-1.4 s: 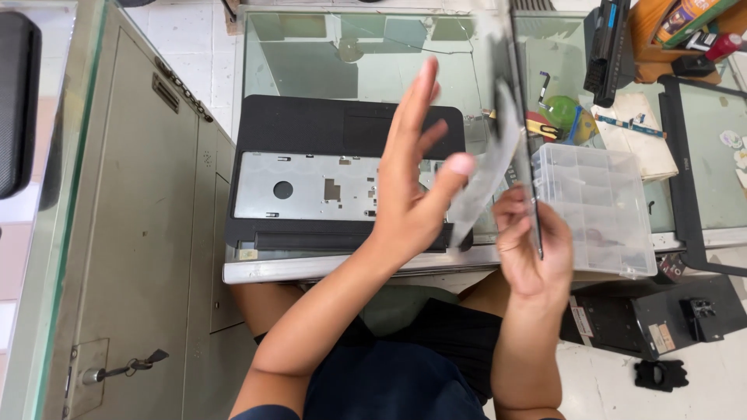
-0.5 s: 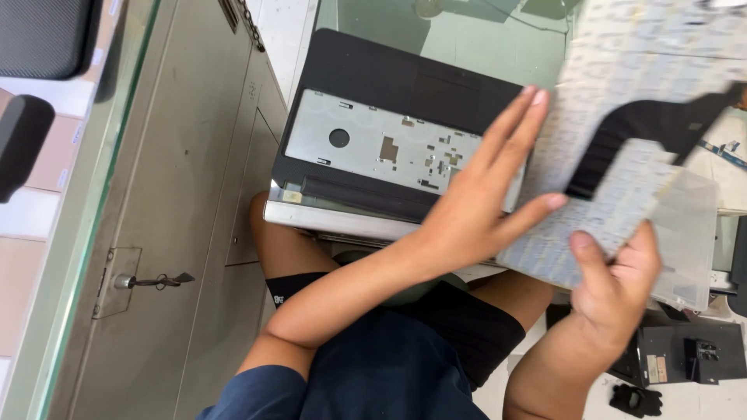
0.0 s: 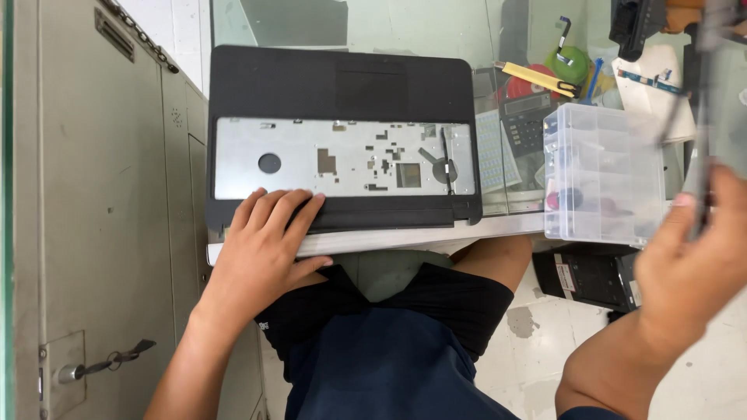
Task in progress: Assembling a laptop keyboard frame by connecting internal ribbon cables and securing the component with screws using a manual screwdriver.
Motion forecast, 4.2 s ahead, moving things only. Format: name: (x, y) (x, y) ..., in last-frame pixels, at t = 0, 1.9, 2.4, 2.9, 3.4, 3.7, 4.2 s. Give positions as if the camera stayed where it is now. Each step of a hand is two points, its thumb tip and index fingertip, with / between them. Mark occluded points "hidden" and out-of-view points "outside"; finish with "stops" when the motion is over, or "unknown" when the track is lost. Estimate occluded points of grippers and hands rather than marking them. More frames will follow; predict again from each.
laptop palmrest frame with touchpad: (344, 140) (342, 107) (348, 141) (349, 136) (334, 129) (332, 126) (318, 123)

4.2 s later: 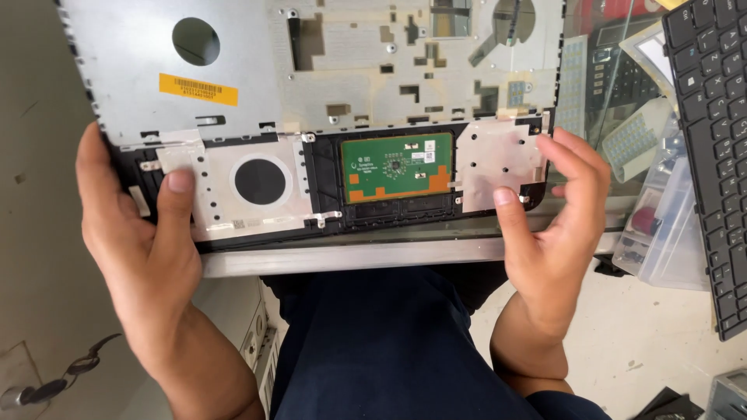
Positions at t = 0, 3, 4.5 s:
laptop palmrest frame with touchpad: (327, 93) (363, 139) (363, 139)
left hand: (173, 171)/(101, 124) (303, 330)/(277, 312) (356, 264)/(357, 252)
right hand: (508, 190)/(548, 147) (677, 267)/(674, 240) (477, 234)/(479, 232)

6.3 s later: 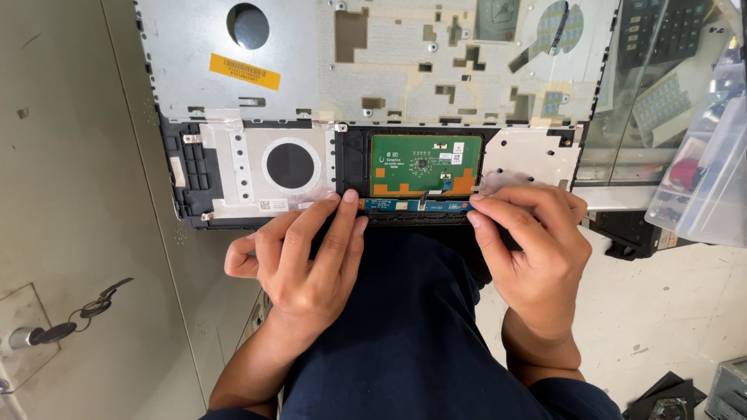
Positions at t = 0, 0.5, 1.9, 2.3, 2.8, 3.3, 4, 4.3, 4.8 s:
left hand: (348, 203)/(350, 193) (349, 209)/(359, 202) (329, 210)/(355, 206) (321, 221)/(355, 204) (340, 214)/(361, 206) (344, 210)/(355, 211) (352, 216)/(355, 209) (372, 223)/(359, 205) (374, 223)/(364, 203)
right hand: (479, 202)/(477, 202) (482, 197)/(474, 200) (481, 201)/(479, 213) (483, 199)/(481, 213) (495, 201)/(495, 209) (496, 200)/(490, 203) (497, 203)/(487, 201) (498, 206)/(490, 200) (493, 211)/(481, 203)

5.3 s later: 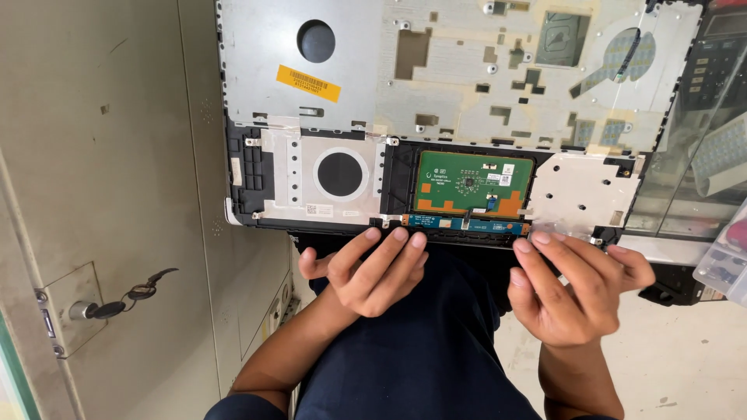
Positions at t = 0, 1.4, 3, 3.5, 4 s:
left hand: (420, 253)/(424, 237) (700, 109)/(736, 88) (699, 33)/(729, 44) outside outside
right hand: (526, 270)/(516, 246) outside outside (611, 322)/(603, 317) (341, 390)/(344, 374)

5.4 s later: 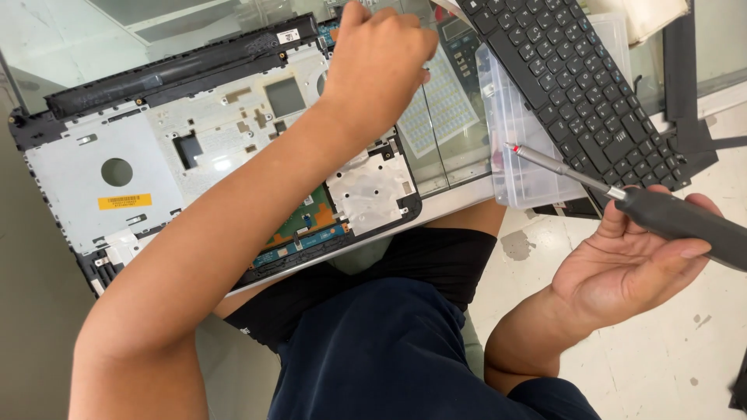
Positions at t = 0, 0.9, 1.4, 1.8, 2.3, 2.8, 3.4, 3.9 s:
black-handled screwdriver: (648, 208) (522, 200) (417, 218) (373, 239) (371, 236) (437, 230) (396, 230) (386, 232)
left hand: (415, 76)/(409, 70) (146, 266)/(160, 262) (216, 297)/(203, 295) (224, 298)/(209, 302) (229, 297)/(198, 290) (313, 264)/(324, 243) (318, 255)/(327, 238) (317, 254)/(324, 240)
right hand: (700, 250)/(701, 202) (592, 222)/(578, 177) (474, 229)/(468, 163) (417, 257)/(435, 185) (415, 248)/(430, 187) (473, 251)/(520, 197) (411, 251)/(473, 199) (390, 257)/(460, 199)

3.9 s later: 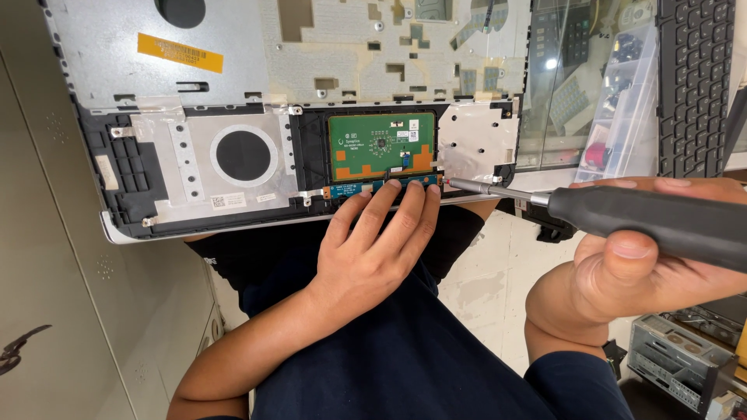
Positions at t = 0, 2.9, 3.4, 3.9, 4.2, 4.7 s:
black-handled screwdriver: (595, 209) (583, 192) (682, 228) (733, 247) (713, 264) (709, 265)
left hand: (421, 206)/(432, 191) (288, 224)/(238, 172) (288, 230)/(246, 188) (547, 56)/(571, 34) (559, 39)/(569, 34) (632, 54)/(621, 67)
right hand: (634, 241)/(684, 195) (606, 227)/(609, 167) unknown

